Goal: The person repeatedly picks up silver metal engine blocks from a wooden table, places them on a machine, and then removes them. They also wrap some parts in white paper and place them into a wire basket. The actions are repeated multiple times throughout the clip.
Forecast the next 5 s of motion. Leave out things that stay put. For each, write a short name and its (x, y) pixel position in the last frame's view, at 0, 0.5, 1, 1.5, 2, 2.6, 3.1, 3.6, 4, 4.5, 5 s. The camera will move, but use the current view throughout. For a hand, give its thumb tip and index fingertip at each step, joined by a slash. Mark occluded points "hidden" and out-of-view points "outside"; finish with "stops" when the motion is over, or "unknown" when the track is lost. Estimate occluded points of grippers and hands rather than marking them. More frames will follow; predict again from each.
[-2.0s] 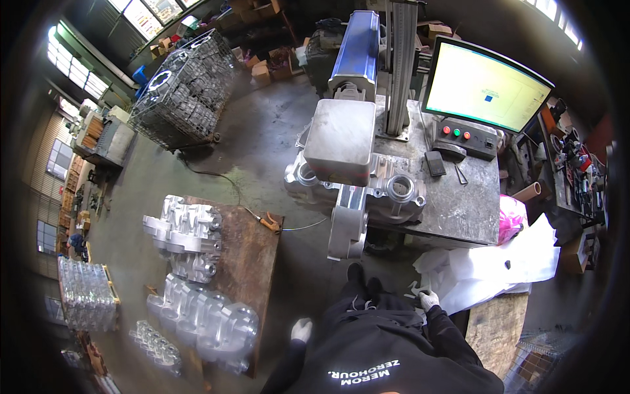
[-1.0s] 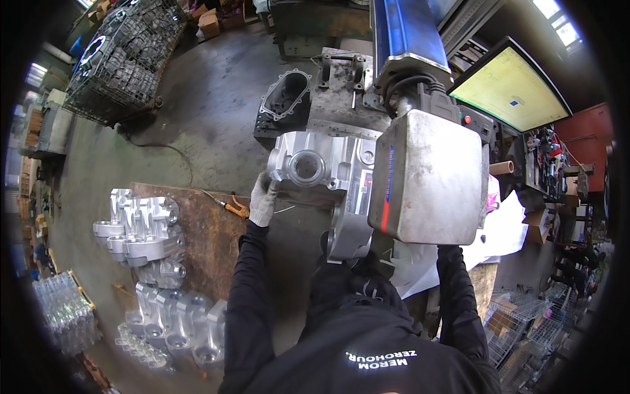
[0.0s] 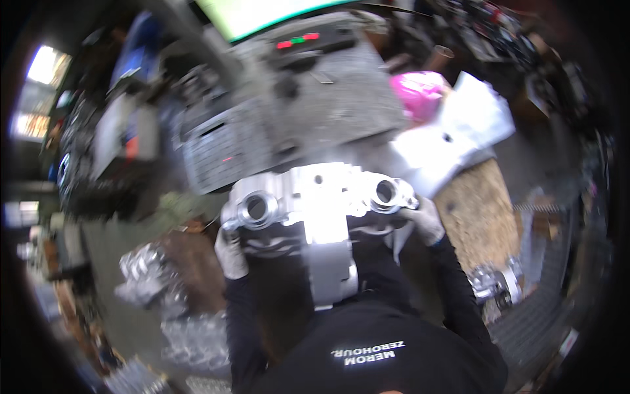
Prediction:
silver metal engine block: (323, 210) (467, 244) (469, 247) (472, 241) stops
silver metal engine block: (162, 284) (162, 284) (162, 284) (162, 284) (162, 284) (162, 284) (161, 283) (175, 273) (189, 275) (183, 273) (181, 274)
left hand: (234, 231)/(235, 225) (418, 233)/(421, 243) (443, 240)/(441, 246) (370, 246)/(365, 249) (233, 340)/(225, 342) (214, 362)/(210, 360) (211, 364)/(210, 362) (214, 364)/(212, 361) (211, 360)/(204, 357) (176, 255)/(175, 255) (166, 259)/(178, 266)
right hand: (400, 211)/(397, 196) (501, 216)/(501, 218) (503, 222)/(505, 221) (469, 205)/(466, 202) (322, 274)/(323, 267) (193, 296)/(198, 290) (183, 288)/(187, 293) (198, 262)/(209, 263) (219, 258)/(232, 258) (245, 256)/(240, 267) (242, 252)/(251, 263)

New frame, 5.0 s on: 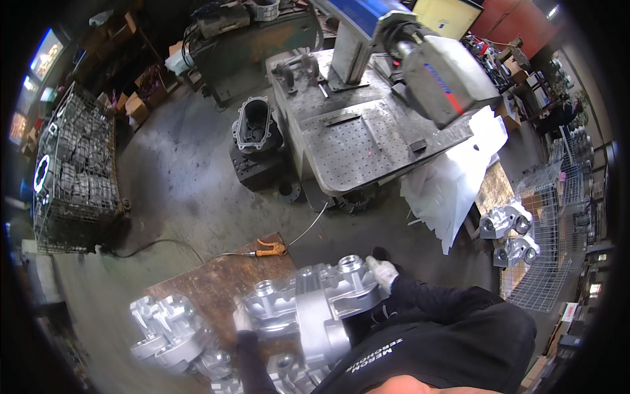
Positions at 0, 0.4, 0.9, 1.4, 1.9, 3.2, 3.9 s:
silver metal engine block: (311, 303) (377, 214) (399, 134) (402, 135) (393, 149) (417, 150) (417, 150)
left hand: (236, 296)/(249, 303) (234, 231)/(250, 224) (258, 183)/(265, 174) (262, 201)/(267, 193) (268, 192)/(272, 184) (344, 308)/(340, 313) (353, 297)/(341, 290)
right hand: (370, 257)/(370, 270) (431, 174)/(423, 178) (419, 118)/(412, 122) (426, 126)/(416, 129) (406, 156)/(399, 152) (405, 120)/(400, 101) (440, 159)/(436, 153)

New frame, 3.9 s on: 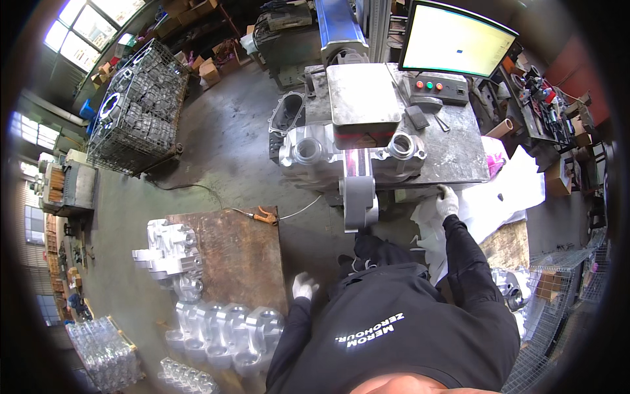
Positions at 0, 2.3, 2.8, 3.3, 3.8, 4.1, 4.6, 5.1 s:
left hand: (310, 283)/(304, 273) (358, 305)/(352, 302) (359, 308)/(353, 306) (353, 301)/(347, 298) (363, 300)/(357, 298) (368, 299)/(363, 297) (367, 299)/(359, 297) (370, 319)/(365, 318)

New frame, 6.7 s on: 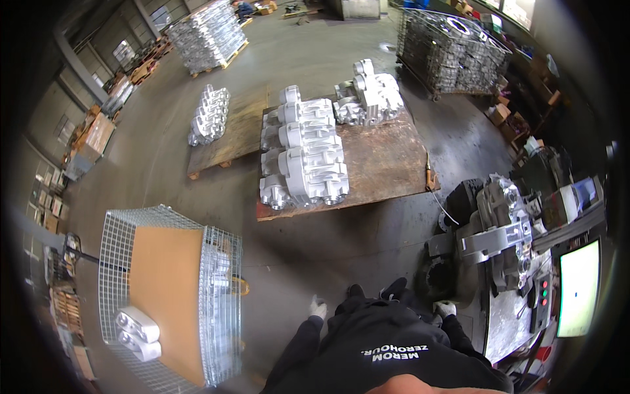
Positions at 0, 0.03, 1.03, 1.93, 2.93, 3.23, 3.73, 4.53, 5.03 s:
left hand: (324, 304)/(317, 294) (324, 305)/(317, 295) (358, 255)/(361, 252) (328, 388)/(326, 384) outside/(297, 392) (320, 386)/(324, 381) (371, 384)/(363, 386) (352, 392)/(349, 389) (333, 344)/(335, 339)
right hand: (437, 303)/(438, 304) (436, 303)/(437, 304) (417, 355)/(412, 358) outside outside outside outside outside outside

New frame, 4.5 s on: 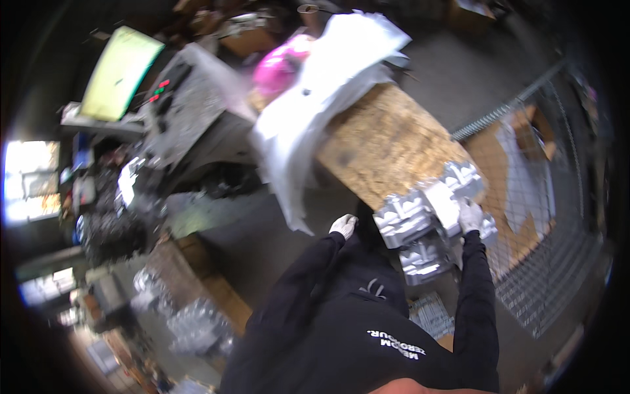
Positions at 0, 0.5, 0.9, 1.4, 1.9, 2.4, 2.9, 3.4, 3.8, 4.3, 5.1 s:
left hand: (352, 219)/(354, 221) (287, 283)/(286, 280) (278, 304)/(277, 302) (218, 290)/(221, 287) (282, 303)/(284, 302) (234, 299)/(238, 298) (240, 291)/(241, 291) (235, 285)/(236, 284) (221, 277)/(223, 276) (195, 248)/(197, 246) (193, 240)/(196, 239)
right hand: (462, 198)/(466, 202) (470, 191)/(479, 183) (387, 238)/(386, 234) (288, 226)/(292, 227) (222, 226)/(227, 224) (220, 209)/(225, 206) (245, 181)/(247, 181) (275, 183)/(276, 184) (252, 177)/(256, 176) (241, 182)/(245, 181) (242, 199)/(243, 199)

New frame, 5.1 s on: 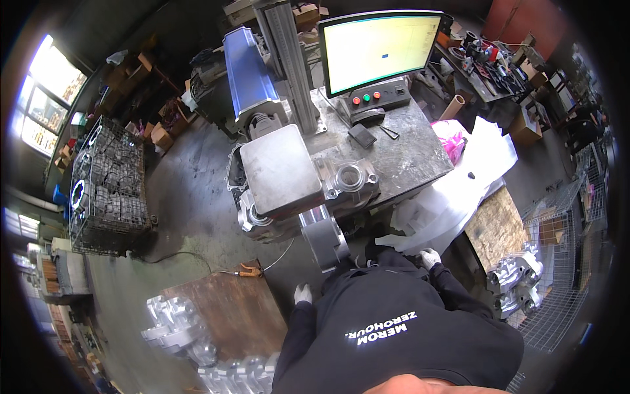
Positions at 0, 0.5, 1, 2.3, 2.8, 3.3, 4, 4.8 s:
left hand: (307, 284)/(305, 282) (304, 285)/(302, 283) (303, 285)/(301, 284) (306, 285)/(305, 283) (306, 285)/(305, 283) (306, 284)/(305, 282) (306, 284)/(305, 282) (267, 256)/(256, 253)
right hand: (422, 251)/(418, 250) (417, 251)/(415, 251) (415, 250)/(413, 251) (416, 250)/(414, 249) (415, 250)/(414, 250) (417, 250)/(415, 249) (418, 248)/(415, 248) (395, 216)/(397, 208)

